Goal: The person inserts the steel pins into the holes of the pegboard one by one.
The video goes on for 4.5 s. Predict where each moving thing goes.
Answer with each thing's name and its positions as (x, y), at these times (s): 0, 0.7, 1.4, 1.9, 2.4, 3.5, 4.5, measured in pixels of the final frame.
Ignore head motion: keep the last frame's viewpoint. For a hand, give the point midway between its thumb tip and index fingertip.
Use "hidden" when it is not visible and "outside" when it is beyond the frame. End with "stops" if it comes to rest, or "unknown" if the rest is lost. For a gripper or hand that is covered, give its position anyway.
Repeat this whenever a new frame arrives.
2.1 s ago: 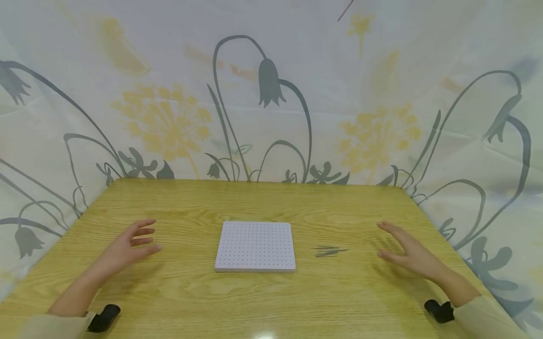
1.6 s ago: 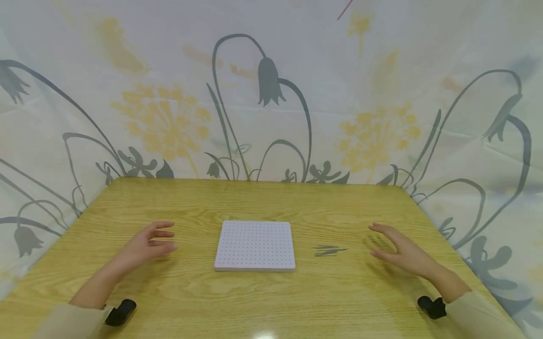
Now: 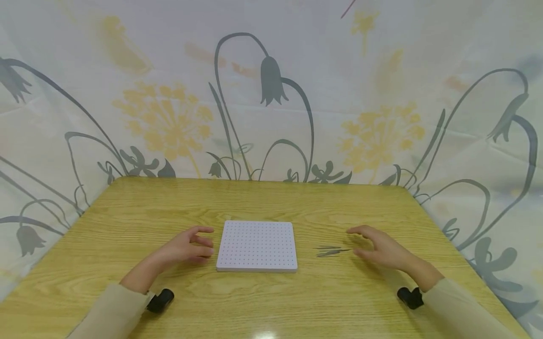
thin steel pin: (330, 247) (330, 247) (330, 247) (331, 245) (331, 245) (326, 236) (311, 235)
left hand: (218, 239) (227, 244) stops
right hand: (350, 240) (340, 244) (330, 243) (328, 244) (328, 246) (326, 235) (312, 233)

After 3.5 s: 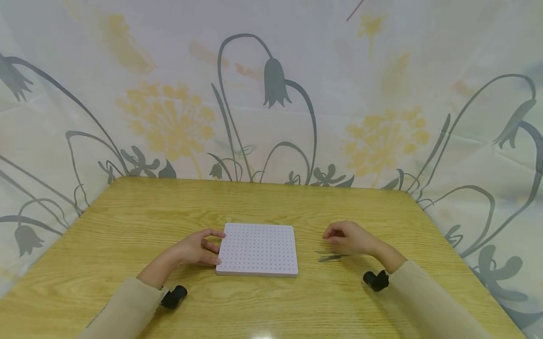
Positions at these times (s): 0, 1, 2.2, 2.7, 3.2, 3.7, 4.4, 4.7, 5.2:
thin steel pin: (327, 240) (313, 239) (287, 239) (278, 241) stops
right hand: (327, 239) (313, 237) (289, 239) (280, 240) (278, 240) (277, 245) (296, 245) (305, 245) (317, 248)

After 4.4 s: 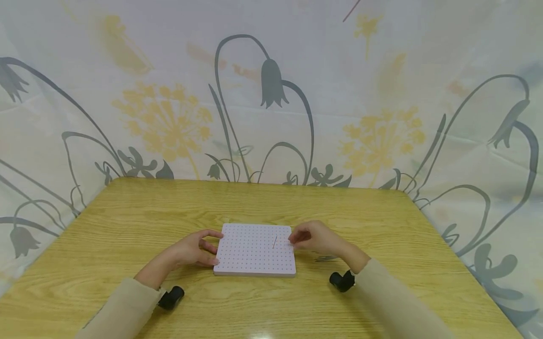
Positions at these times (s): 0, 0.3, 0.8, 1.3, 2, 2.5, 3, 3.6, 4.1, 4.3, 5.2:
thin steel pin: (324, 253) (324, 253) (324, 253) (324, 253) (323, 252) (322, 253) (323, 252) (307, 242) (293, 237) (289, 237) (282, 236)
right hand: (293, 245) (303, 245) (315, 247) (324, 248) (325, 252) (322, 251) (323, 248) (307, 238) (296, 236) (291, 238) (279, 238)

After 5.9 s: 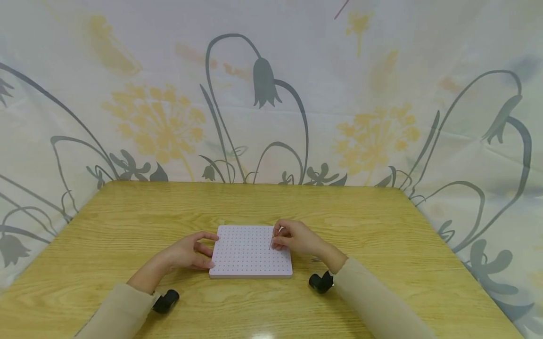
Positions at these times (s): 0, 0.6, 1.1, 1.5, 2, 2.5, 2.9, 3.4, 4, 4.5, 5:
thin steel pin: hidden hidden hidden hidden hidden (326, 257) (325, 255) (323, 255) (322, 250) (312, 242) (299, 239)
right hand: (275, 240) (277, 247) (289, 247) (301, 245) (313, 247) (321, 251) (324, 252) (323, 253) (322, 245) (312, 240) (299, 238)

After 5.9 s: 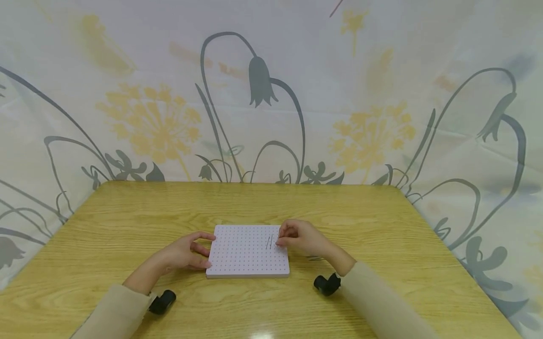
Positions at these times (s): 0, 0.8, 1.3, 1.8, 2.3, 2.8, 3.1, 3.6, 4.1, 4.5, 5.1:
right hand: (281, 241) (277, 244) (278, 245) (287, 246) (301, 244) (312, 249) (318, 250) (325, 252) (322, 254) (323, 253) (324, 245)

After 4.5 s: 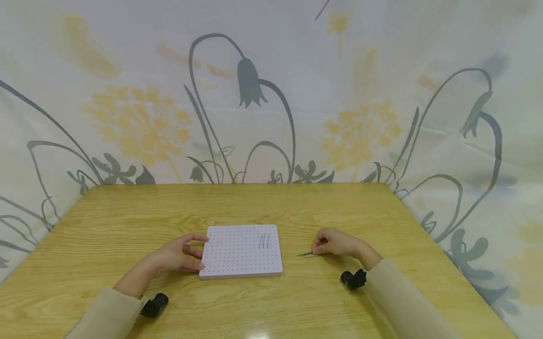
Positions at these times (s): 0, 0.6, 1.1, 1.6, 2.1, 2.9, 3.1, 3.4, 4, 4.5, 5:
thin steel pin: (311, 252) (315, 248) (314, 241) (304, 238) (293, 238) (278, 239) (276, 239) stops
right hand: (315, 250) (316, 243) (311, 234) (304, 233) (293, 233) (280, 237) (278, 239) (276, 241) (275, 244) (284, 244) (296, 246)

